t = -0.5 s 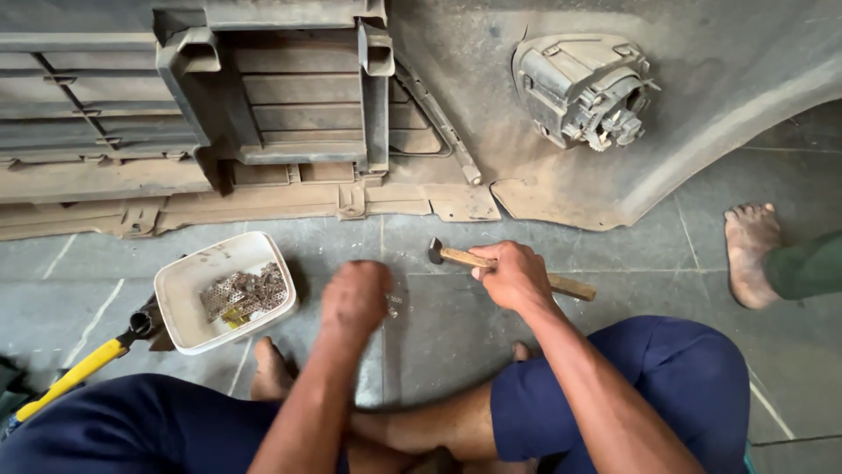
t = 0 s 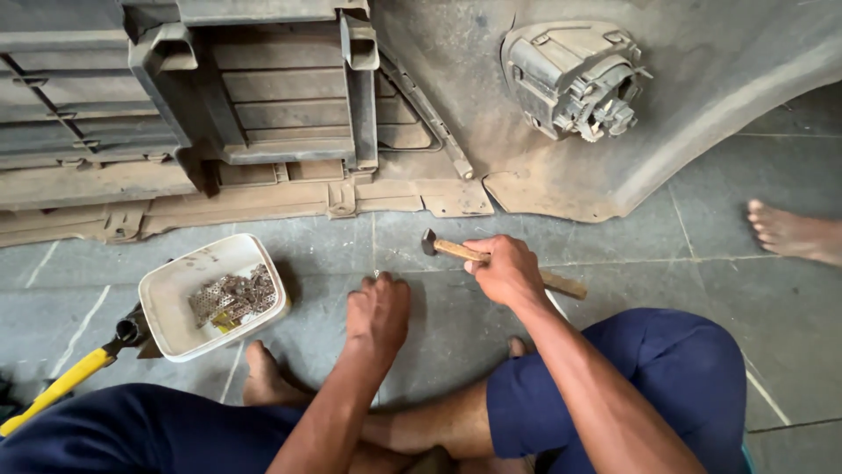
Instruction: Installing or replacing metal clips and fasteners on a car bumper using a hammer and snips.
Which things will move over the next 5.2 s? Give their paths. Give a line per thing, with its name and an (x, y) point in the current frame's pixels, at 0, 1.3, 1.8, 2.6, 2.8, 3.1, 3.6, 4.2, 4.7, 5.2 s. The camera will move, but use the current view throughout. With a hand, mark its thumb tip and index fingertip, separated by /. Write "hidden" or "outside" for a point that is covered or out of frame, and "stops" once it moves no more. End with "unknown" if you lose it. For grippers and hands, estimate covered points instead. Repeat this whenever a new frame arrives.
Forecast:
small hammer with wooden handle: (482, 258) (451, 261) (459, 252) (486, 251) (485, 249) (485, 250) (484, 248) (481, 249) (465, 260) (471, 258)
small perforated metal strip: (378, 275) (378, 278) (378, 278) (378, 278) (378, 278) (378, 278) (378, 278) (376, 275) (370, 287) (367, 288)
left hand: (389, 309)/(394, 300) (351, 247)/(345, 232) (347, 249)/(345, 239) (339, 282)/(336, 277) (354, 286)/(368, 284) (378, 303)/(389, 304) (347, 284)/(357, 287) (374, 278)/(375, 266) (351, 279)/(362, 274) (347, 272)/(354, 273)
right hand: (468, 266)/(464, 245) (446, 267)/(433, 245) (450, 269)/(445, 243) (475, 256)/(475, 236) (474, 255)/(476, 235) (475, 256)/(476, 236) (474, 257)/(475, 237) (473, 257)/(474, 238) (457, 272)/(456, 249) (463, 268)/(463, 247)

